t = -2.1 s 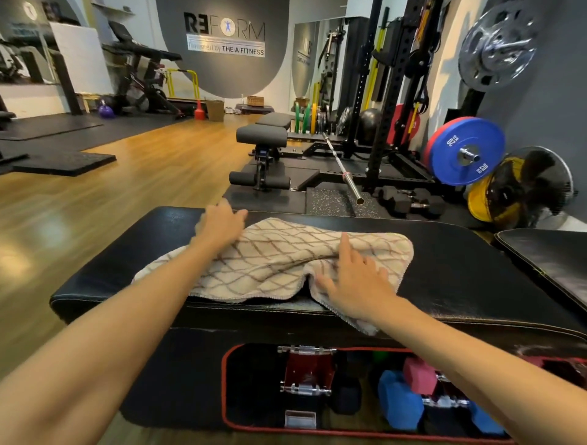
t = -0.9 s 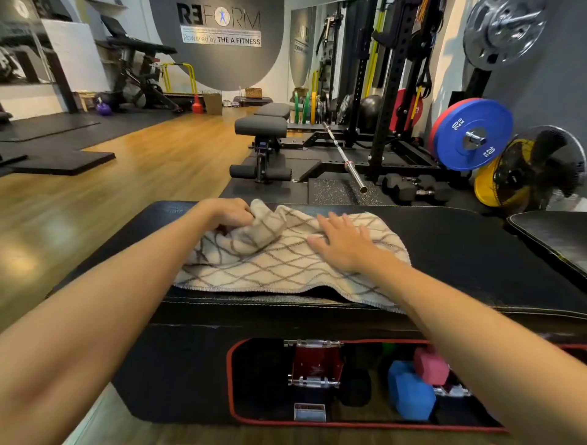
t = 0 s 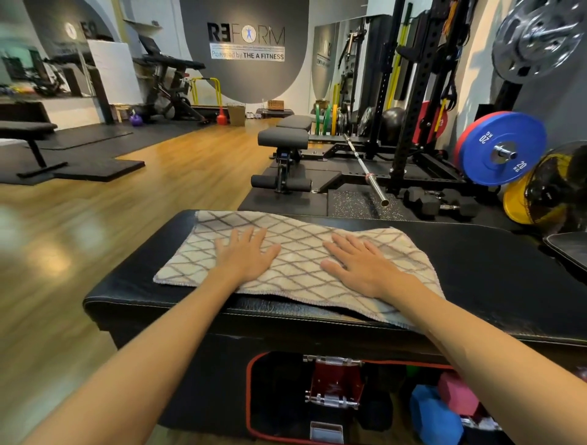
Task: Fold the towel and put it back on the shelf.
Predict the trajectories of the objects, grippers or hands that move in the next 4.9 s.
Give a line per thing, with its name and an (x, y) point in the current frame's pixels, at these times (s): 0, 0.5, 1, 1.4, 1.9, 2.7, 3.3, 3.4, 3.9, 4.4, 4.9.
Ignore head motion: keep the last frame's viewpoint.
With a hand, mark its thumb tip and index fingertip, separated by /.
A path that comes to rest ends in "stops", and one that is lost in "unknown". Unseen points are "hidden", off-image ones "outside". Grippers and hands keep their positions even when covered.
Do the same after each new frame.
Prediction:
beige diamond-pattern towel: (298, 260) (271, 284) (263, 283) (252, 276) (245, 253) (244, 258) (253, 280) (256, 275) (264, 248) (240, 247) (228, 272)
left hand: (278, 243)/(267, 229) (239, 272)/(224, 252) (229, 250)/(210, 235) (221, 241)/(200, 230) (220, 220)/(200, 214) (221, 230)/(203, 220) (248, 247)/(228, 233) (253, 243)/(232, 228) (262, 222)/(241, 211) (211, 223)/(194, 214) (192, 252)/(173, 239)
right hand: (324, 261)/(324, 241) (294, 291)/(297, 260) (277, 265)/(294, 242) (266, 254)/(281, 233) (259, 234)/(274, 219) (249, 241)/(265, 225) (257, 259)/(264, 241) (261, 254)/(267, 237) (264, 228)/(273, 216) (256, 227)/(271, 215) (240, 248)/(256, 231)

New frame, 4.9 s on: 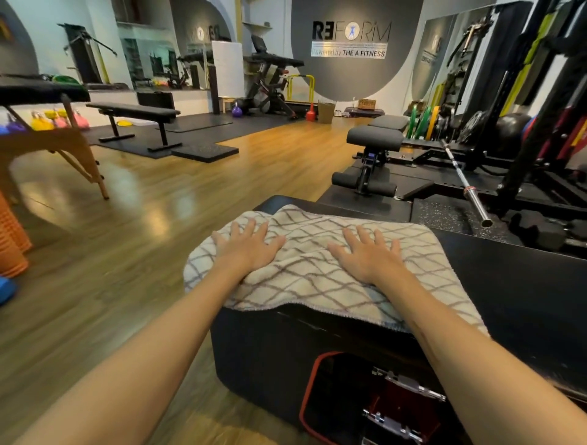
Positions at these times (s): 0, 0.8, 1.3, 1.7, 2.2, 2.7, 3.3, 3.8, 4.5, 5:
beige diamond-pattern towel: (312, 261) (405, 282) (511, 306) outside outside outside outside outside (482, 316) (362, 292)
left hand: (283, 235)/(267, 220) (390, 248)/(365, 231) (494, 268)/(455, 242) (578, 288)/(529, 257) outside/(558, 248) outside/(558, 239) outside outside (471, 280)/(454, 251) (359, 264)/(341, 234)
right hand: (330, 241)/(345, 227) (434, 265)/(441, 248) (560, 294)/(565, 275) outside outside outside outside outside (494, 288)/(506, 269) (371, 262)/(382, 244)

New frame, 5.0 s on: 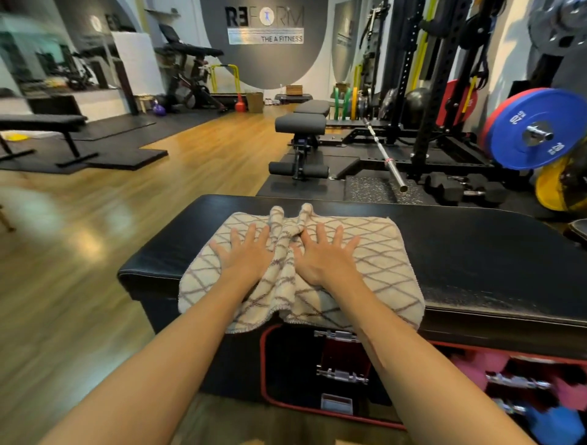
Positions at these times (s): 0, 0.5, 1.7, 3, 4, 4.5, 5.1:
beige diamond-pattern towel: (292, 269) (216, 264) (271, 225) (479, 246) (400, 280) (264, 273) (218, 244)
left hand: (284, 245)/(266, 221) (190, 244)/(185, 224) (273, 208)/(253, 193) (485, 224)/(455, 206) (393, 253)/(379, 225) (242, 254)/(237, 226) (202, 230)/(193, 211)
right hand: (293, 241)/(303, 223) (204, 236)/(221, 221) (281, 204)/(291, 196) (497, 228)/(506, 217) (409, 251)/(418, 231) (260, 243)/(276, 226) (216, 220)/(231, 207)

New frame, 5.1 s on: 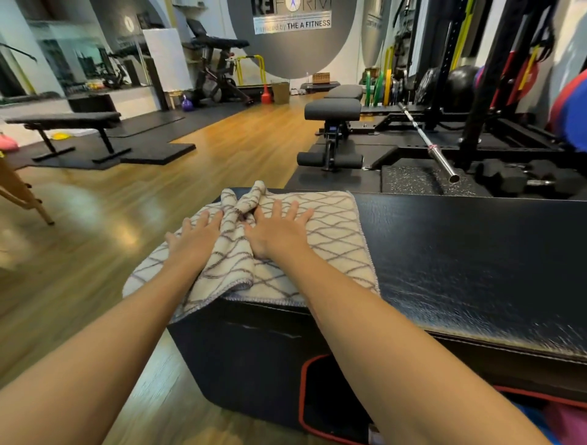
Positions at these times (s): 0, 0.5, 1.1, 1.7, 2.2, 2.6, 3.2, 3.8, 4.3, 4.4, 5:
beige diamond-pattern towel: (248, 248) (269, 231) (404, 233) outside outside outside outside (470, 288) (312, 280) (295, 276) (260, 239)
left hand: (229, 230)/(219, 208) (259, 212)/(248, 190) (394, 207)/(381, 187) outside/(569, 203) outside/(579, 194) outside/(574, 183) outside (449, 251)/(420, 219) (281, 251)/(266, 221) (258, 245)/(242, 221) (236, 210)/(214, 199)
right hand: (245, 218)/(263, 203) (279, 205)/(285, 188) (422, 206)/(425, 188) outside outside outside outside (488, 260)/(508, 238) (310, 249)/(330, 226) (290, 244)/(312, 220) (251, 212)/(269, 194)

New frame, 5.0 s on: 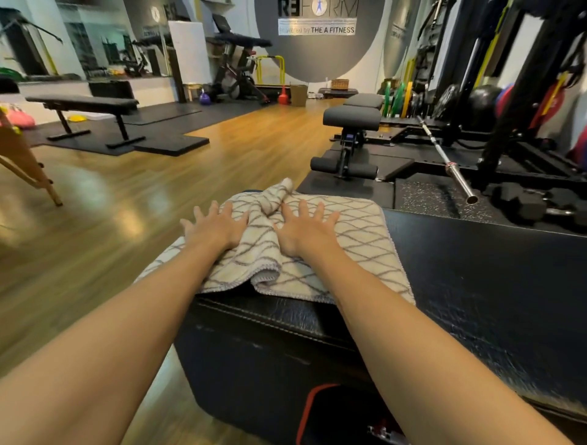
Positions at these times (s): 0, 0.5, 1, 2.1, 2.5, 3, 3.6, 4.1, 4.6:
beige diamond-pattern towel: (273, 248) (274, 231) (301, 263) (393, 276) (379, 272) (372, 273) (334, 268) (334, 269) (342, 264)
left hand: (251, 215)/(229, 200) (254, 197)/(239, 186) (287, 222)/(266, 207) outside (568, 355)/(572, 335) outside/(571, 320) (253, 255)/(247, 277) (258, 248)/(238, 261) (311, 200)/(294, 205)
right hand: (267, 219)/(287, 201) (271, 211)/(284, 192) (318, 238)/(334, 218) outside (544, 239)/(541, 265) (494, 211)/(505, 221) (303, 172)/(314, 169) (413, 282)/(386, 276) (365, 330)/(354, 302)

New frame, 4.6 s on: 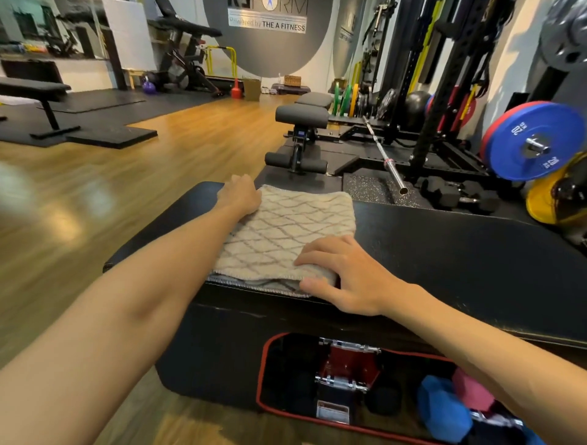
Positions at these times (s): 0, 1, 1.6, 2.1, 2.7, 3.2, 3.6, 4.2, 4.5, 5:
beige diamond-pattern towel: (286, 239) (293, 240) (293, 241) (293, 251) (294, 218) (299, 228) (291, 228) (323, 233) (293, 227) (276, 235)
left hand: (261, 189)/(247, 194) (241, 192)/(233, 187) (251, 305)/(261, 244) (233, 289)/(245, 263) (255, 176)/(252, 189) (283, 188)/(273, 169) (321, 218)/(310, 201) (312, 233)/(297, 218) (270, 189)/(278, 207) (267, 207)/(257, 211)
right hand: (299, 279)/(294, 264) (348, 287)/(340, 268) (339, 294)/(325, 263) (353, 301)/(338, 271) (351, 191)/(353, 218) (348, 210)/(356, 216) (340, 217)/(343, 220) (358, 197)/(377, 186) (274, 187)/(295, 169) (282, 207)/(277, 191)

